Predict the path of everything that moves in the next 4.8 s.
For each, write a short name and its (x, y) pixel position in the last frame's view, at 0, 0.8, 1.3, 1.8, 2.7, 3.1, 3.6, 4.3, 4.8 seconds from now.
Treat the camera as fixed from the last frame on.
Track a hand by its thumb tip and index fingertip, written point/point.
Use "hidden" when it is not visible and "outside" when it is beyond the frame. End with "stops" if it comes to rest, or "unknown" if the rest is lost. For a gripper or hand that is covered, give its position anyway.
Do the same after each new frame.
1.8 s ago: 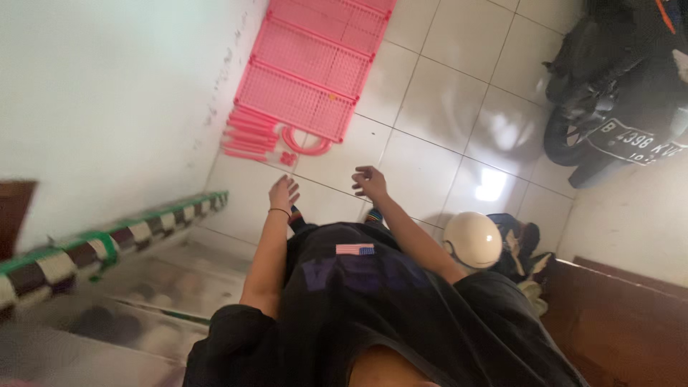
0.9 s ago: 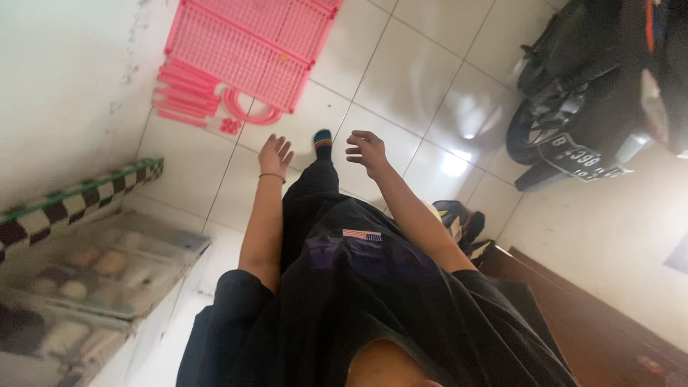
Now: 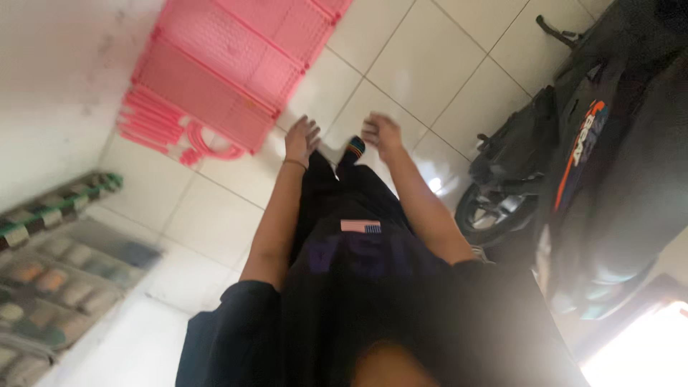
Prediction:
pink plastic lattice shelf panel: hidden outside outside outside outside outside (259, 60) (248, 196) (226, 234)
left hand: (303, 122)/(306, 116) outside outside outside outside outside (336, 97)/(331, 102) (301, 198)/(304, 187) (245, 260)/(249, 260)
right hand: (374, 116)/(371, 113) outside outside outside outside outside (330, 67)/(323, 52) (288, 202)/(278, 192) (278, 216)/(269, 214)

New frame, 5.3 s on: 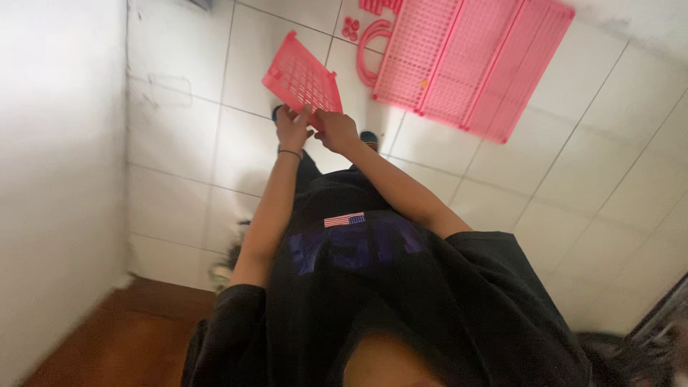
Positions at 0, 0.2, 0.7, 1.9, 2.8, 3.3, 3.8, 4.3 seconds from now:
pink plastic lattice shelf panel: (304, 81) (313, 60) (329, 33) outside (327, 27) (319, 32) (325, 34) (332, 41)
short pink plastic leg tube: hidden hidden hidden (377, 13) (369, 48) (346, 75) (338, 71) (349, 75)
left hand: (308, 108)/(291, 104) (311, 86)/(293, 80) (317, 37)/(303, 30) (316, 38)/(300, 25) (324, 32)/(310, 25) (316, 14)/(303, 11) (321, 11)/(309, 8) (320, 12)/(312, 11)
right hand: (317, 136)/(320, 120) (302, 112)/(313, 101) (360, 60)/(361, 60) (373, 18)/(380, 11) (380, 51)/(379, 46) (356, 82)/(355, 70) (342, 80)/(347, 66) (348, 75)/(352, 69)

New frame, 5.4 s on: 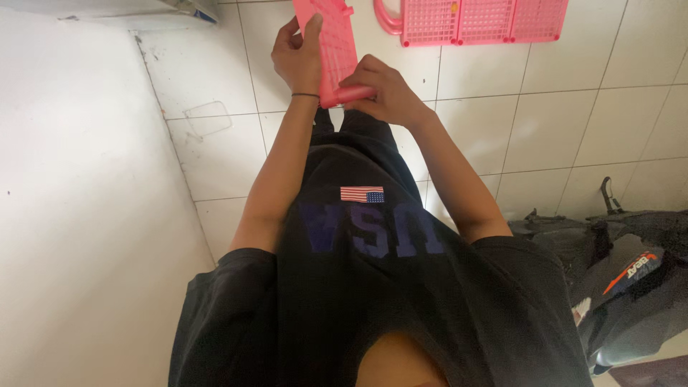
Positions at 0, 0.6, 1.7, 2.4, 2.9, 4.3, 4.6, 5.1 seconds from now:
pink plastic lattice shelf panel: (332, 45) (326, 40) (335, 22) (339, 19) (324, 16) (325, 29) (335, 25) (374, 20)
short pink plastic leg tube: (356, 94) (360, 90) (352, 78) (352, 72) (357, 67) (365, 93) (371, 92) (358, 56)
left hand: (316, 18)/(304, 20) (317, 12)/(302, 7) (339, 45)/(322, 44) (327, 39)/(314, 41) (331, 38)/(314, 41) (302, 49)/(323, 63) (323, 36)/(324, 33) (376, 96)/(325, 1)
right hand: (347, 109)/(343, 87) (347, 107)/(347, 82) (365, 39)/(363, 62) (352, 72)/(367, 76) (364, 72)/(368, 62) (392, 35)/(344, 73) (385, 40)/(353, 76) (389, 34)/(357, 28)

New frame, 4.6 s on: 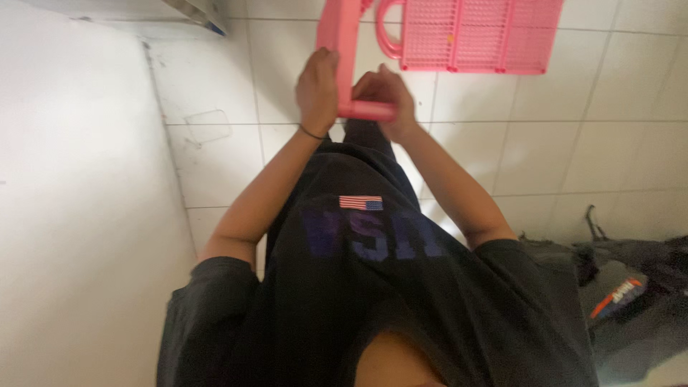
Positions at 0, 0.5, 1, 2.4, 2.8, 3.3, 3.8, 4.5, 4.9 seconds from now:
pink plastic lattice shelf panel: (342, 48) (379, 46) (362, 84) (356, 48) (347, 27) (350, 34) (332, 35) (302, 51) (300, 57)
short pink plastic leg tube: (373, 111) (362, 77) (374, 90) (373, 69) (374, 77) (366, 86) (365, 80) (330, 109) (329, 118)
left hand: (329, 58)/(331, 55) (377, 115)/(335, 26) (378, 129)/(363, 43) (386, 90)/(345, 25) (339, 22)/(329, 14) (347, 41)/(339, 34) (337, 53)/(332, 38) (322, 83)/(313, 72) (317, 92)/(307, 83)
right hand: (388, 64)/(356, 95) (392, 59)/(363, 52) (353, 132)/(378, 28) (373, 71)/(386, 54) (369, 94)/(376, 67) (359, 101)/(371, 63) (374, 85)/(384, 51) (329, 117)/(328, 98) (329, 127)/(338, 124)

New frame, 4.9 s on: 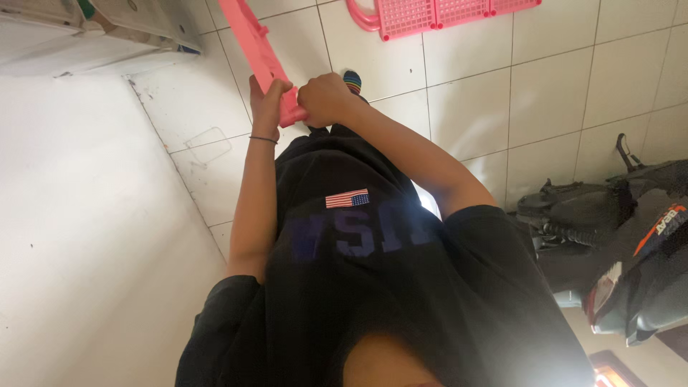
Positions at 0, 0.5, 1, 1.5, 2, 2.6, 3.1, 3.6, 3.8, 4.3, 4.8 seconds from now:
pink plastic lattice shelf panel: (261, 54) (263, 54) (257, 52) (249, 52) (258, 52) (267, 51) (281, 46) (282, 50) (278, 46) (295, 50) (303, 55)
short pink plastic leg tube: (305, 110) (305, 107) (298, 113) (310, 99) (317, 83) (315, 93) (318, 96) (324, 61) (322, 71) outside outside
left hand: (286, 86)/(275, 79) (284, 82)/(275, 73) (282, 84)/(270, 75) (275, 82)/(266, 75) (277, 73)/(269, 65) (289, 63)/(280, 58) (296, 63)/(290, 56) (284, 63)/(281, 52) (284, 62)/(281, 53) (315, 103)/(303, 82) (359, 128)/(349, 95)
right hand: (308, 118)/(316, 113) (307, 99)/(310, 98) (300, 125)/(303, 108) (310, 99)/(312, 89) (316, 88)/(315, 74) (316, 104)/(311, 84) (312, 112)/(307, 88) (322, 79)/(321, 60) (323, 82)/(322, 67) outside outside

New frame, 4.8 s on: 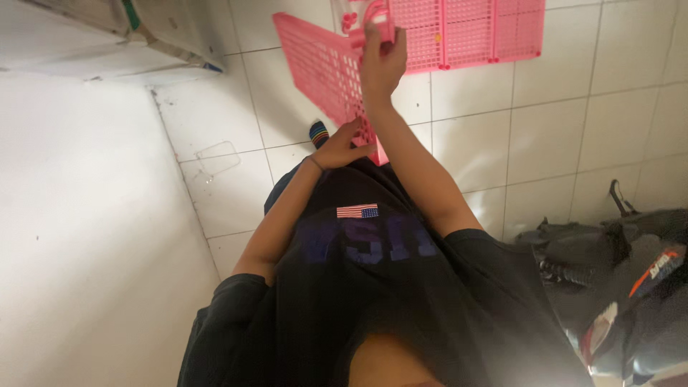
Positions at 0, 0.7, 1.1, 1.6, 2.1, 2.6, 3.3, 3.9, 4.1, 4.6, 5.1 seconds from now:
pink plastic lattice shelf panel: (328, 81) (356, 105) (334, 73) (323, 64) (342, 53) (353, 47) (349, 42) (357, 42) (345, 42) (346, 43) (348, 50)
short pink plastic leg tube: (376, 34) (467, 134) (455, 98) (340, 43) (356, 44) (388, 62) (385, 94) (385, 108) (380, 104) (381, 112) (374, 127)
left hand: (373, 150)/(365, 120) (272, 66)/(280, 77) (294, 86)/(275, 80) (339, 98)/(306, 75) (360, 97)/(336, 74) (353, 76)/(349, 54) (350, 54)/(356, 51) (359, 66)/(364, 61) (353, 60)/(356, 61) (356, 75)/(345, 55) (353, 86)/(341, 54)
right hand: (374, 25)/(375, 34) (456, 140)/(465, 129) (448, 99)/(452, 94) (338, 61)/(346, 30) (356, 58)/(362, 30) (375, 79)/(383, 54) (374, 105)/(382, 82) (365, 119)/(378, 98) (365, 116)/(383, 87) (368, 120)/(389, 118) (419, 81)/(381, 95)

